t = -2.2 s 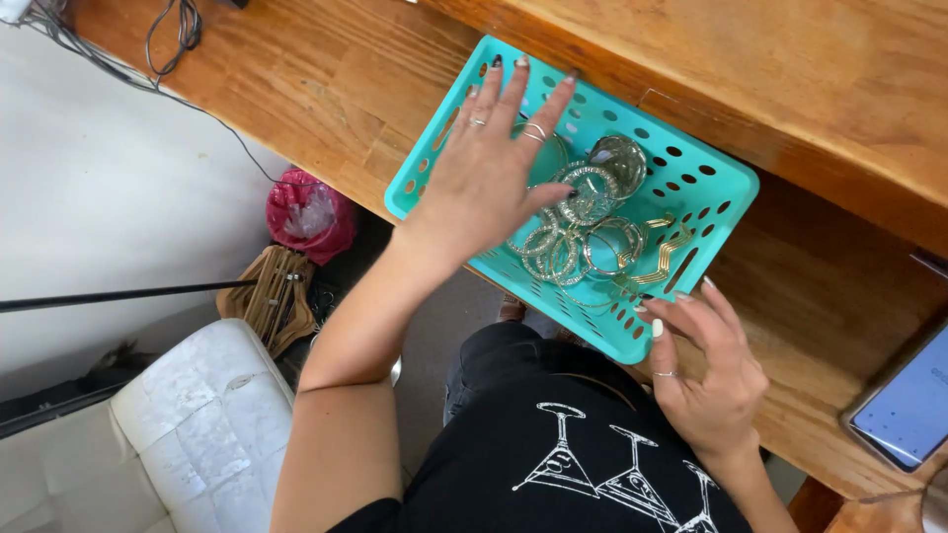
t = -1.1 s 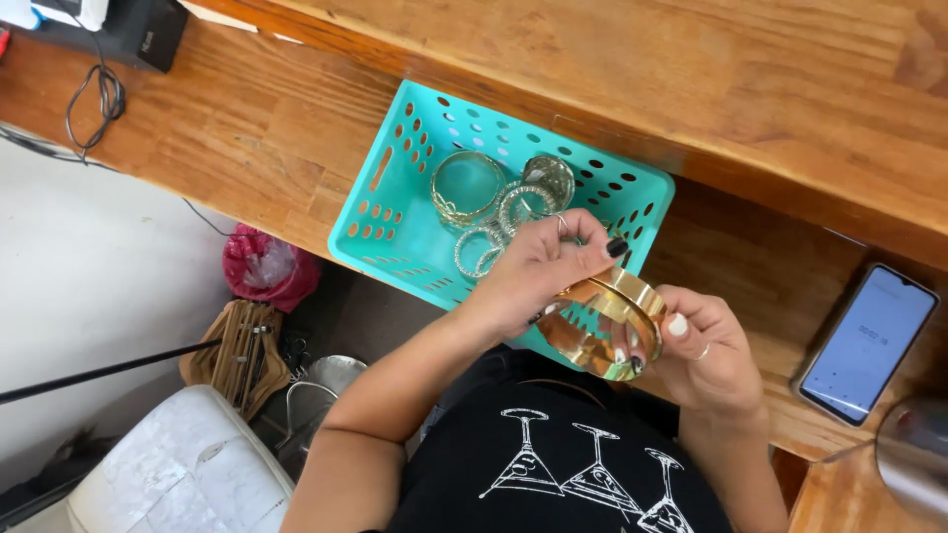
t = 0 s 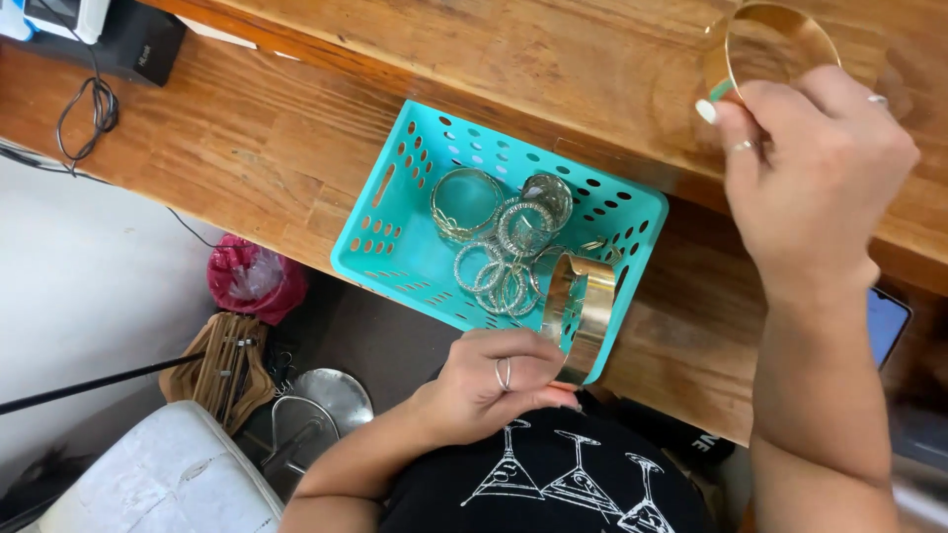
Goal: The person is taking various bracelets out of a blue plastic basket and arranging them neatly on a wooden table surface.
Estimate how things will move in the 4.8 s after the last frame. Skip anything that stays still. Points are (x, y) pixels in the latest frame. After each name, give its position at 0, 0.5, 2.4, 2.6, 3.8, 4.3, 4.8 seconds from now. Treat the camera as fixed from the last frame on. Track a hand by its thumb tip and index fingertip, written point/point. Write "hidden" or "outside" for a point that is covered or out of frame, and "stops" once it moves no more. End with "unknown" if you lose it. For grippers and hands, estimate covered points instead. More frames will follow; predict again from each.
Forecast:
wide polished gold collar band: (770, 56) (732, 61) stops
wide polished gold collar band: (579, 315) (599, 293) (865, 113) stops
looped gold wire cuff: (462, 212) (462, 212) (452, 197) (554, 314) hidden hidden hidden
wide textured silver cuff: (545, 198) (545, 198) (545, 198) (545, 198) (551, 193) (626, 288) (683, 272)
left hand: (570, 405)/(558, 383) (531, 318)/(533, 328) (427, 177)/(424, 176) (546, 284)/(576, 266) (542, 245)/(547, 214) (582, 325)/(586, 323) (497, 231)/(505, 247)
right hand: (716, 97)/(737, 105) (726, 223)/(684, 174) unknown

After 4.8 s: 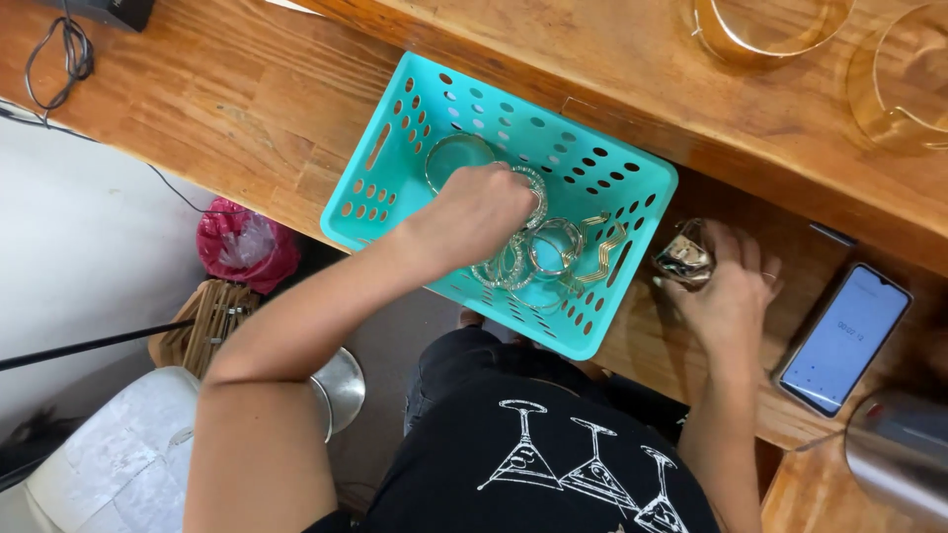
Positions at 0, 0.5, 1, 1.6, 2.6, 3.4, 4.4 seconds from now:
gold zigzag cuff: (595, 252) (595, 252) (595, 252) (595, 252) (576, 251) (790, 300) hidden
smooth silver bangle: (554, 247) (554, 247) (554, 247) (554, 247) hidden (562, 208) (608, 253)
silver rhinestone bracelet: (521, 197) (519, 186) (659, 324) (647, 308) stops
left hand: (495, 206)/(503, 222) (528, 215)/(524, 217) (616, 331)/(631, 334) (507, 282)/(513, 261) (535, 280)/(560, 207) (573, 252)/(573, 190) (586, 277)/(601, 252)
right hand: (664, 284)/(705, 226) (641, 287)/(719, 212) (732, 349)/(684, 286) (639, 329)/(641, 322) (622, 264)/(612, 265) (750, 335)/(752, 339) (657, 282)/(727, 204)

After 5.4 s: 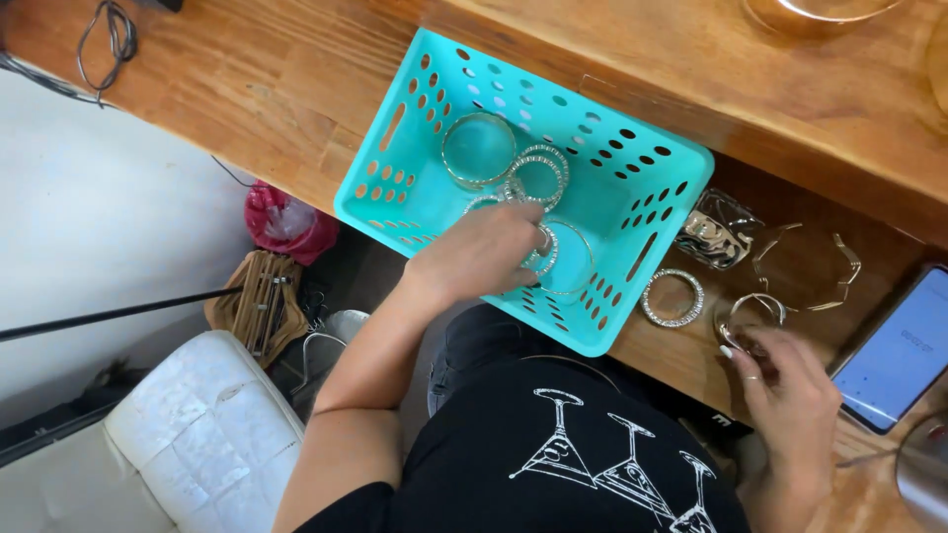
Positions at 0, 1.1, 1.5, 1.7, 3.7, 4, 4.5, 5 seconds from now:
thin gold choker with squiggle pendant: (557, 258) (878, 40) (842, 43) (825, 45) stops
silver rhinestone bracelet: (536, 179) (536, 179) (536, 179) (536, 179) (536, 179) (557, 176) (561, 163) (717, 330)
left hand: (533, 275)/(530, 259) (846, 46)/(908, 10) unknown
right hand: (742, 351)/(750, 336) (677, 339)/(693, 316) stops

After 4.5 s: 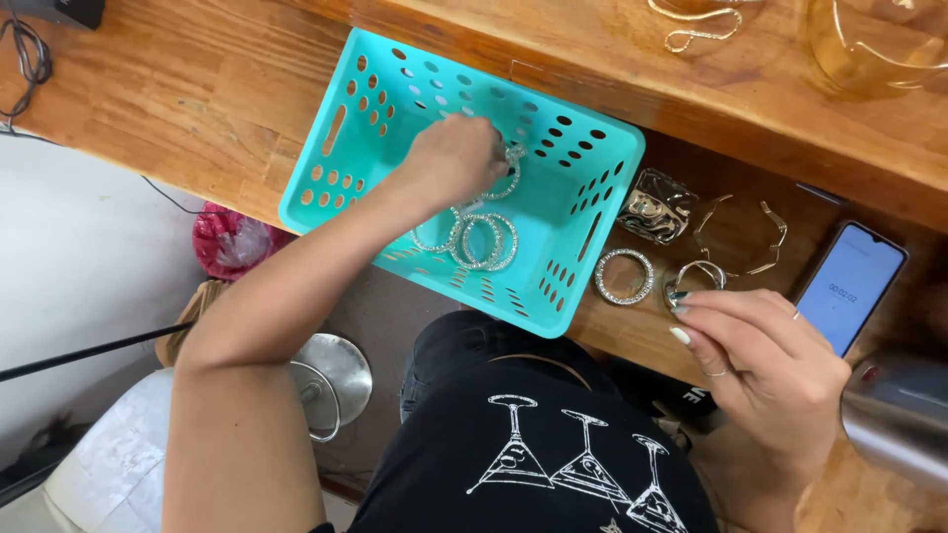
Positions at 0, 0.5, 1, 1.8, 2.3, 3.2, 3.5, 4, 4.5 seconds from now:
silver rhinestone bracelet: (501, 160) (646, 293) (616, 272) (629, 258) stops
silver rhinestone bracelet: (492, 241) (492, 241) (492, 241) (586, 272) (669, 299) (678, 277) (624, 269) (631, 245) (631, 245)
silver rhinestone bracelet: (476, 240) (476, 240) (479, 244) (564, 261) (651, 279) (607, 214) (588, 228) (653, 335) (618, 330)
left hand: (503, 166)/(493, 172) (610, 285)/(631, 279) (493, 265)/(469, 251) (510, 243)/(505, 252) (625, 327)/(621, 328) (601, 252)/(617, 269) (576, 263)/(581, 282) (640, 333)/(640, 310) (450, 234)/(452, 188)
right hand: (684, 325)/(682, 317) (681, 332)/(677, 307) (610, 298)/(615, 289) (667, 312)/(667, 312) (680, 313)/(677, 252) (702, 275)/(710, 265) (648, 261)/(653, 251) (673, 362)/(659, 350) (621, 354)/(618, 350)

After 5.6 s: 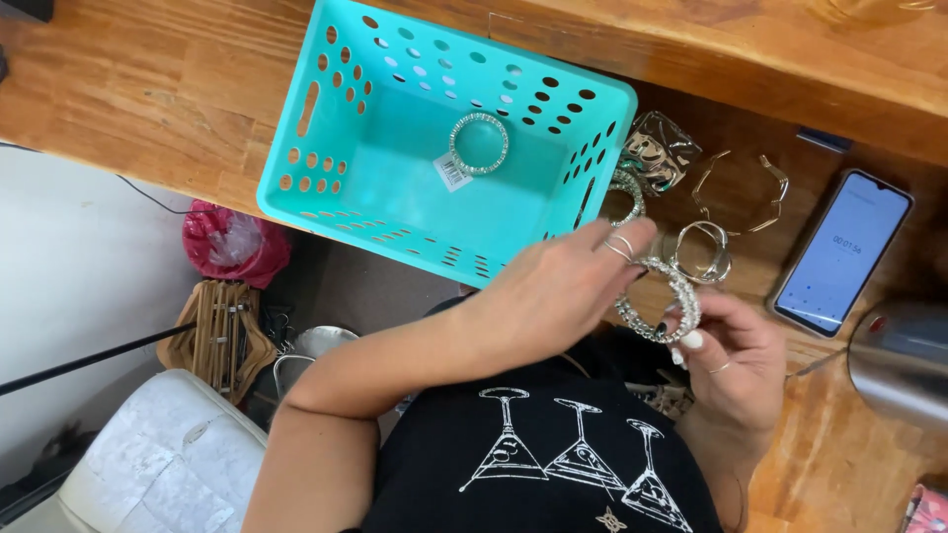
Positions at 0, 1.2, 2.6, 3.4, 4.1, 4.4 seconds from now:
wide textured silver cuff: (659, 151) (659, 151) (659, 151) (633, 269) (390, 82) (388, 84)
silver rhinestone bracelet: (658, 301) (604, 266) stops
silver rhinestone bracelet: (478, 144) (632, 300) (678, 286) stops
left hand: (630, 274)/(643, 244) (591, 324)/(615, 321) (689, 392)/(697, 375) (632, 333)/(636, 193) (401, 103)/(397, 65) (468, 188)/(458, 86)
right hand: (686, 336)/(686, 303) (717, 357)/(739, 292) (692, 215)/(769, 145) (632, 321)/(699, 261) (699, 247)/(729, 213) (729, 264)/(735, 241)

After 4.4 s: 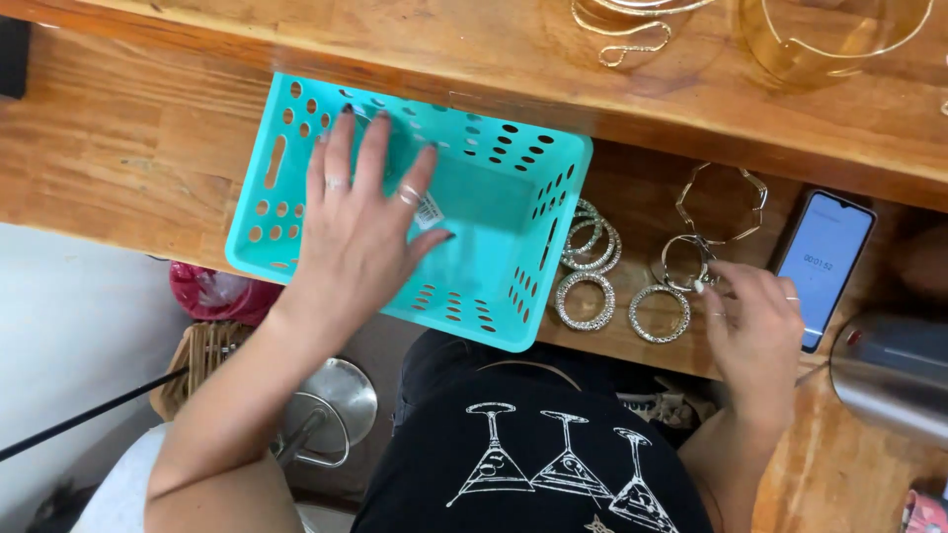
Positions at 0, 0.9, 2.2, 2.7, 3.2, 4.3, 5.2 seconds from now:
gold zigzag cuff: (721, 204) (721, 204) (721, 204) (721, 204) (729, 206) (472, 258) (471, 250)
smooth silver bangle: (686, 264) (561, 305) (467, 185) stops
silver rhinestone bracelet: (585, 303) (585, 303) (585, 303) (585, 303) (585, 303) (585, 303) (607, 296)
silver rhinestone bracelet: (585, 299) (585, 299) (585, 299) (585, 299) (585, 299) (585, 299) (612, 291)
silver rhinestone bracelet: (659, 314) (659, 314) (616, 353) (373, 211) (352, 219) stops
left hand: (448, 238)/(431, 147) (533, 337)/(518, 355) (621, 392)/(634, 371) (362, 229)/(361, 238) (467, 305)/(457, 249) (469, 272)/(447, 293) (549, 301)/(540, 291)
right hand: (709, 290)/(712, 268) (633, 380)/(639, 353) (658, 405)/(649, 383) (689, 282)/(699, 262) (727, 253)/(741, 227) (646, 290)/(646, 269) (630, 288)/(640, 285)

